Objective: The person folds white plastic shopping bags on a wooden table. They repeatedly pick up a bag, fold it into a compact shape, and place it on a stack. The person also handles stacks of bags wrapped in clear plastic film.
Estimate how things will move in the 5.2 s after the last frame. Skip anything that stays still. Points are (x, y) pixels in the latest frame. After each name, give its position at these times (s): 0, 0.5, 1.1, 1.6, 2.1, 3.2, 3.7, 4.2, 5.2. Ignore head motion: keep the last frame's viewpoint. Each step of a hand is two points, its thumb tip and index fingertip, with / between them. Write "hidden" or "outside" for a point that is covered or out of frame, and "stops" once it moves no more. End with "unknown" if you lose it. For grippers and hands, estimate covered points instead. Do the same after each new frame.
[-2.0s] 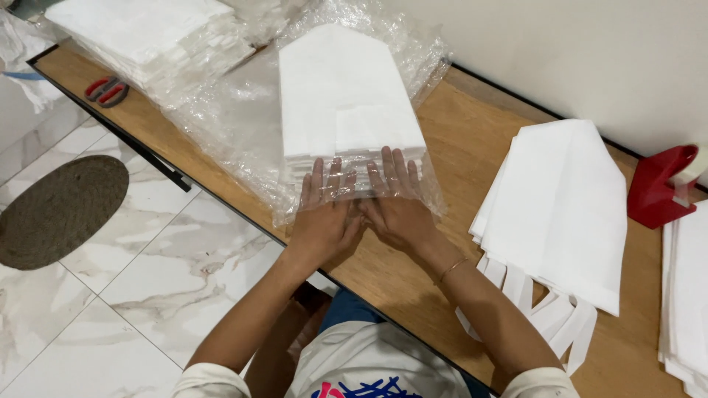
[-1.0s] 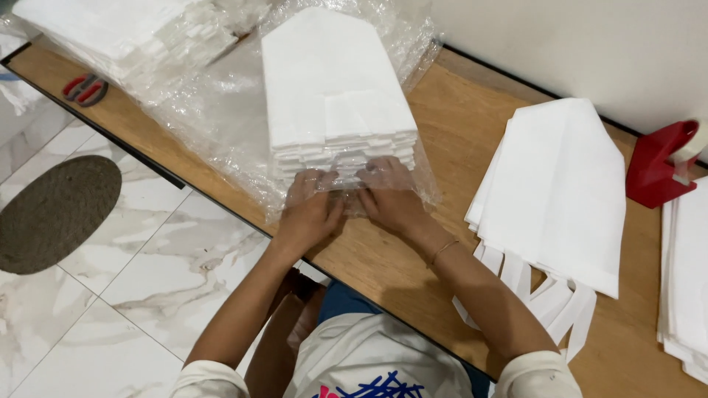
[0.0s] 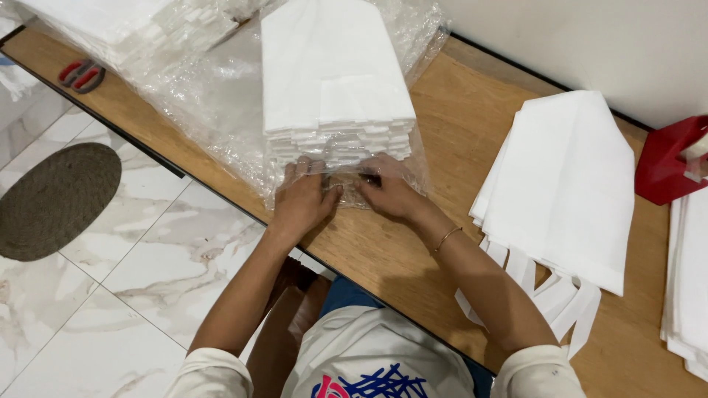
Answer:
bunch of white tote bags: (563, 188) (563, 188) (576, 188) (572, 189) (601, 183) (600, 170) (594, 172) (599, 180) (642, 165)
left hand: (341, 196)/(324, 172) (351, 193)/(341, 184) (534, 204)/(529, 170) (521, 199)/(510, 176) (520, 229)/(526, 188) (521, 200)/(543, 201) (537, 213)/(552, 212) (540, 214)/(541, 210) (558, 264)/(600, 273)
right hand: (354, 184)/(357, 173) (357, 220)/(355, 193) (600, 238)/(627, 223) (613, 247)/(637, 243) (667, 239)/(668, 246) (574, 266)/(621, 234) (593, 258)/(601, 247) (614, 255)/(619, 250) (649, 246)/(657, 245)

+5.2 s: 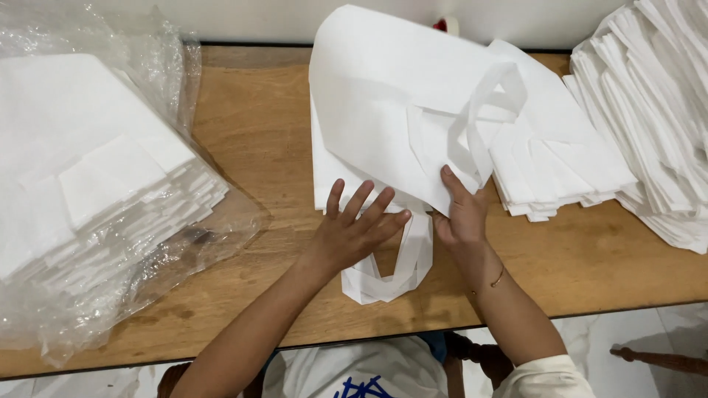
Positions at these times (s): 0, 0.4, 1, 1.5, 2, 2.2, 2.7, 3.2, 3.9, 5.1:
bunch of white tote bags: (400, 99) (430, 99) (331, 154) (358, 163) (360, 161) (359, 163) (353, 151) (353, 140) (403, 152) (356, 149)
left hand: (396, 217)/(415, 216) (385, 213)/(405, 196) (364, 202)/(382, 188) (368, 213)/(388, 203) (365, 229)/(378, 210) (369, 238)/(382, 209) (398, 221)/(404, 167) (418, 182)/(409, 150) (354, 139)/(334, 125) (328, 141)/(315, 132)
right hand: (442, 165)/(452, 157) (474, 156)/(474, 152) (412, 185)/(417, 172) (448, 159)/(474, 140) (432, 177)/(468, 130) (438, 168)/(461, 131) (430, 184)/(438, 155) (429, 181)/(431, 167) (508, 157)/(516, 151) (411, 213)/(394, 194)

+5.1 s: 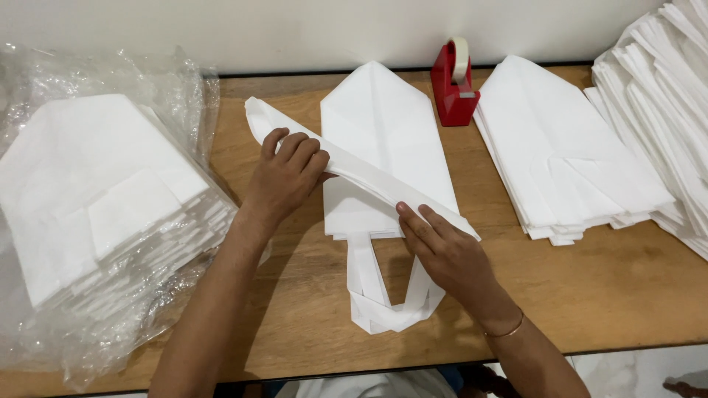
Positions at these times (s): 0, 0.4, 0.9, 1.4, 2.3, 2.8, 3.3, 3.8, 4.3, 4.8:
bunch of white tote bags: (360, 177) (334, 177) (294, 211) (272, 330) (182, 283) (194, 291) (216, 288) (227, 280) (196, 279) (176, 262)
stack of white bags in clear plastic sleeve: (108, 208) (108, 208) (108, 208) (102, 210) (82, 230) (73, 230) (96, 207) (86, 214) (81, 219) (54, 238)
left hand: (333, 169)/(319, 162) (311, 170)/(291, 161) (207, 314)/(177, 261) (30, 227)/(34, 231) (53, 266)/(57, 291) (77, 305)/(68, 253) (75, 296)/(83, 280) (114, 315)/(96, 294) outside (195, 387)/(202, 336)
right hand: (418, 240)/(400, 221) (403, 250)/(382, 237) (371, 265)/(344, 258) (379, 379)/(353, 372) (206, 377)/(189, 372) (195, 366)/(157, 355) (245, 262)/(226, 242) (271, 230)/(280, 221) (240, 228)/(245, 220) (235, 325)/(216, 273)

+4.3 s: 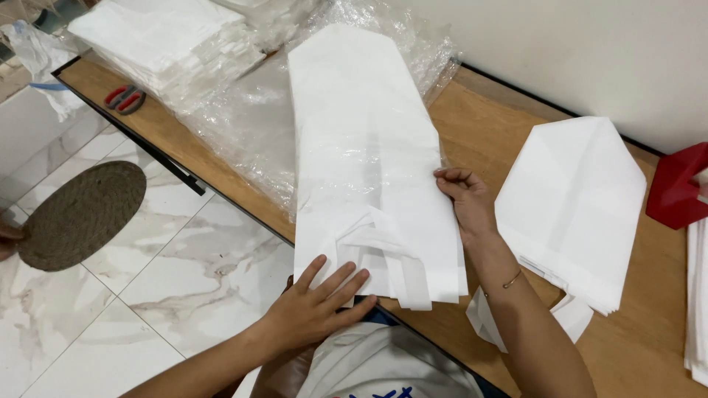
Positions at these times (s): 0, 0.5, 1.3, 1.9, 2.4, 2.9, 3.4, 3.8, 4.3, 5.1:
bunch of white tote bags: (376, 199) (376, 177) (362, 118) (358, 104) (356, 92) stops
left hand: (354, 307)/(372, 297) (346, 270)/(376, 239) (368, 181)/(372, 167) (352, 183)/(352, 188) (353, 178)/(358, 178) (272, 172)/(283, 168) (337, 201)/(341, 190) (468, 270)/(474, 251) (530, 219)/(519, 186) (533, 229)/(524, 197)
right hand: (437, 184)/(448, 180) (416, 247)/(433, 202) (381, 193)/(372, 168) (365, 215)/(358, 181) (356, 198)/(360, 159) (362, 205)/(368, 159) (353, 215)/(363, 180) (432, 271)/(421, 244) (604, 263)/(625, 264) (610, 262)/(623, 255)

